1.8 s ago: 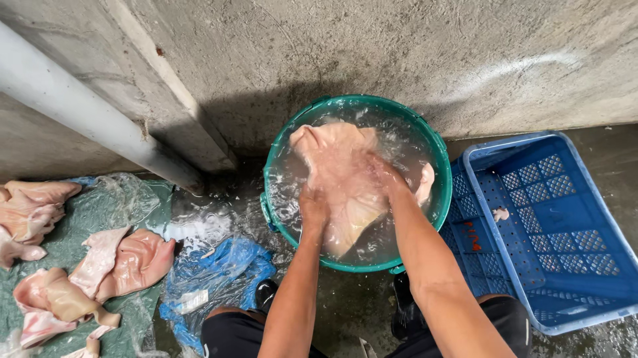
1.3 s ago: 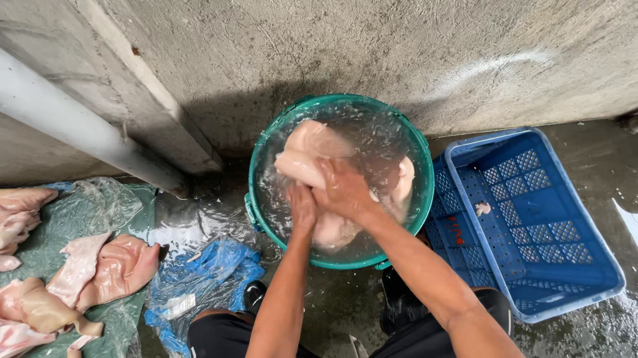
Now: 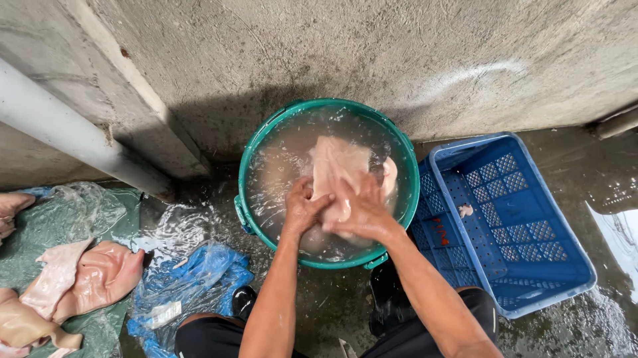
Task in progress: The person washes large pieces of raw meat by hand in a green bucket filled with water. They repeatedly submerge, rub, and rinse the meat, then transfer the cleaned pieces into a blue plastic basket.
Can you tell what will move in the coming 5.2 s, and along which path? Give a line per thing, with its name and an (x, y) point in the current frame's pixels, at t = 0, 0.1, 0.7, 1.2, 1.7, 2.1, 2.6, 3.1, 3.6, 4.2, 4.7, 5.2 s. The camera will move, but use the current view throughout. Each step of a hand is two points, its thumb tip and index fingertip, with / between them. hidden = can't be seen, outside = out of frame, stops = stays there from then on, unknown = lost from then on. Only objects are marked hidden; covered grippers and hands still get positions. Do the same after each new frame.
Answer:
large pale slab of pork skin: (337, 181) (339, 178) (357, 181) (371, 147) (372, 147) (367, 190) (352, 203) (342, 197) (336, 192) (331, 175) (335, 181) (335, 174)
left hand: (331, 195)/(316, 178) (336, 192)/(324, 178) (347, 188)/(301, 128) (312, 196)/(329, 181) (315, 187)/(343, 163) (304, 180)/(326, 167) (318, 176)/(329, 174) (331, 194)/(327, 176) (304, 165)/(293, 157) (306, 191)/(280, 189) (322, 195)/(296, 167) (339, 135)/(317, 127)
right hand: (328, 225)/(345, 177) (324, 231)/(341, 176) (370, 161)/(383, 118) (424, 122)/(445, 68) (425, 144)/(447, 86) (419, 194)/(424, 156) (386, 202)/(391, 200) (353, 193)/(354, 151) (367, 174)/(362, 167) (375, 146)/(372, 146) (369, 154)/(373, 150) (338, 187)/(348, 166)

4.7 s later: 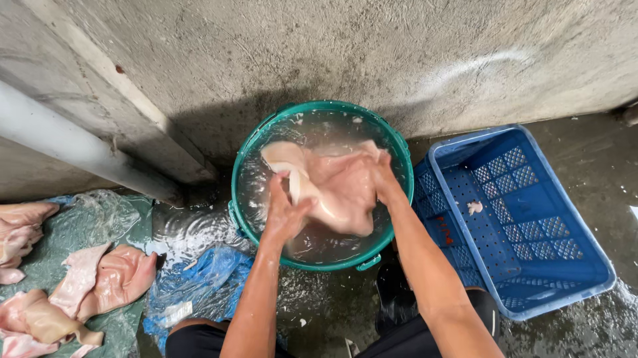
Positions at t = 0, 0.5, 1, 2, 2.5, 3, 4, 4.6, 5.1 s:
large pale slab of pork skin: (331, 185) (327, 178) (345, 146) (402, 173) (404, 178) (342, 158) (306, 175) (305, 164) (323, 134)
left hand: (315, 200)/(289, 173) (329, 139)/(307, 133) (303, 214)/(348, 215) (333, 169)/(375, 149) (324, 161)/(335, 144) (312, 129)/(308, 115) (293, 149)/(285, 136) (298, 134)/(288, 117) (320, 111)/(308, 92)
right hand: (366, 157)/(372, 152) (330, 191)/(341, 170) (370, 132)/(367, 117) (451, 172)/(421, 125) (480, 197)/(456, 150) (393, 172)/(396, 155) (351, 163)/(339, 167) (331, 181)/(332, 165) (368, 144)/(350, 140)

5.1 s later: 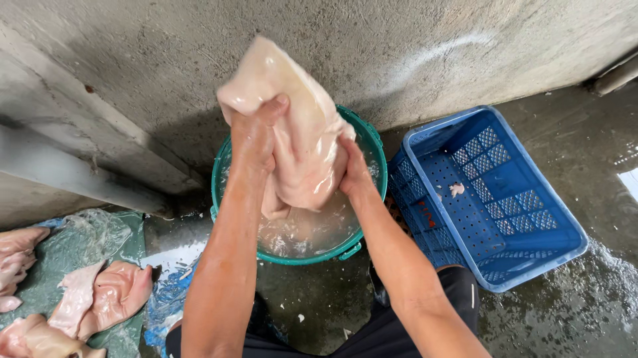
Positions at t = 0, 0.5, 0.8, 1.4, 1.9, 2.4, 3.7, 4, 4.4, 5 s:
large pale slab of pork skin: (294, 129) (296, 180) (286, 181) (277, 182) (280, 179) (287, 175) (321, 156) (317, 153) (274, 156) (278, 155)
left hand: (285, 107)/(272, 90) (295, 156)/(286, 144) (280, 158)/(276, 154) (301, 171)/(278, 153) (293, 162)/(278, 151) (284, 151)/(270, 139) (289, 189)/(301, 184) (289, 168)/(287, 158) (254, 161)/(247, 144) (225, 160)/(216, 142)
right hand: (340, 136)/(324, 134) (319, 183)/(321, 160) (311, 175)/(310, 150) (294, 180)/(285, 152) (296, 178)/(285, 152) (303, 186)/(310, 168) (344, 158)/(339, 140) (353, 157)/(344, 140) (348, 150)/(320, 139) (326, 145)/(323, 137)

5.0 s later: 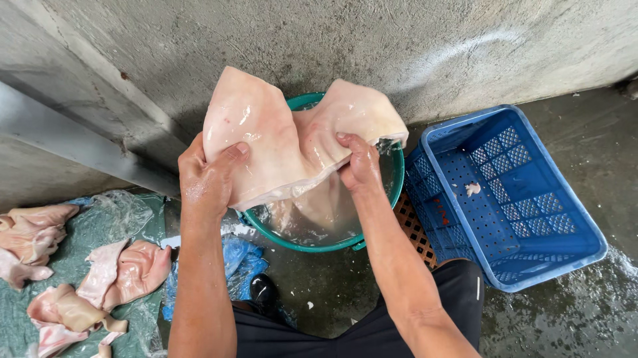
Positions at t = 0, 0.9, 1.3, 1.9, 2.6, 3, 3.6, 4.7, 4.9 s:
large pale slab of pork skin: (294, 144) (315, 152) (299, 157) (316, 162) (350, 149) (456, 157) (530, 188) (450, 178) (449, 177)
left hand: (243, 147)/(234, 129) (275, 157)/(267, 139) (281, 163)/(268, 132) (287, 164)/(272, 142) (321, 158)/(311, 138) (426, 155)/(418, 138) (494, 184)/(489, 170) (466, 187)/(460, 154) (476, 183)/(468, 148)
right hand: (342, 136)/(339, 127) (353, 148)/(355, 138) (334, 159)/(327, 153) (345, 160)/(346, 150) (387, 153)/(396, 135) (491, 165)/(507, 152) (550, 198)/(564, 188) (467, 186)/(481, 188) (477, 179)/(493, 176)

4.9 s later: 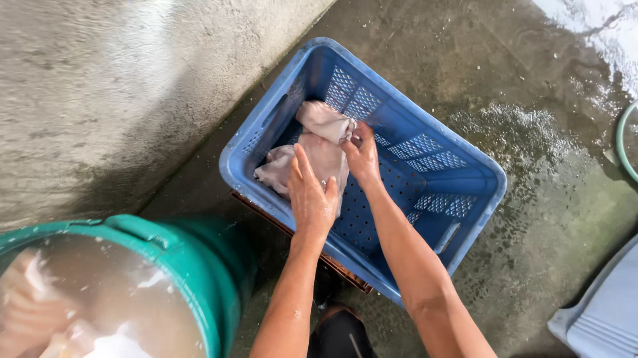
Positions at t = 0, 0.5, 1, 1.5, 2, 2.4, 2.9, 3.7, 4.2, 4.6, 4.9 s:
pink fatty slab of pork skin: (75, 343) (75, 343) (75, 343) (120, 340) outside (105, 348) (118, 342) (132, 332) outside (129, 338) (138, 315)
left hand: (334, 179)/(295, 145) (264, 241)/(193, 214) outside (122, 354)/outside outside (142, 357)/outside outside outside outside outside/(98, 349) outside/(116, 350)
right hand: (343, 141)/(359, 123) (266, 187)/(280, 140) (105, 337)/(99, 281) (105, 339)/(121, 292) outside/(84, 349) outside/(104, 345) (134, 347)/(103, 326) (160, 229)/(163, 210) outside outside (90, 329)/(89, 295)

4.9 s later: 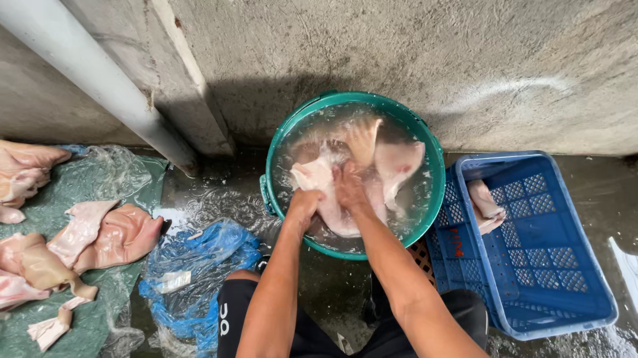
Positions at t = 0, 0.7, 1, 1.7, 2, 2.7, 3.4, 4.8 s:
left hand: (323, 196)/(324, 191) (326, 194)/(319, 181) (324, 184)/(318, 178) (294, 173)/(304, 171) (292, 169)/(296, 164) (309, 177)/(323, 175) (335, 181)/(344, 178) (292, 173)/(309, 163)
right hand: (336, 169)/(339, 157) (347, 175)/(353, 169) (354, 169)/(364, 158) (324, 191)/(324, 176) (339, 183)/(340, 175) (330, 184)/(328, 169) (370, 132)/(372, 125) (359, 190)/(373, 183)

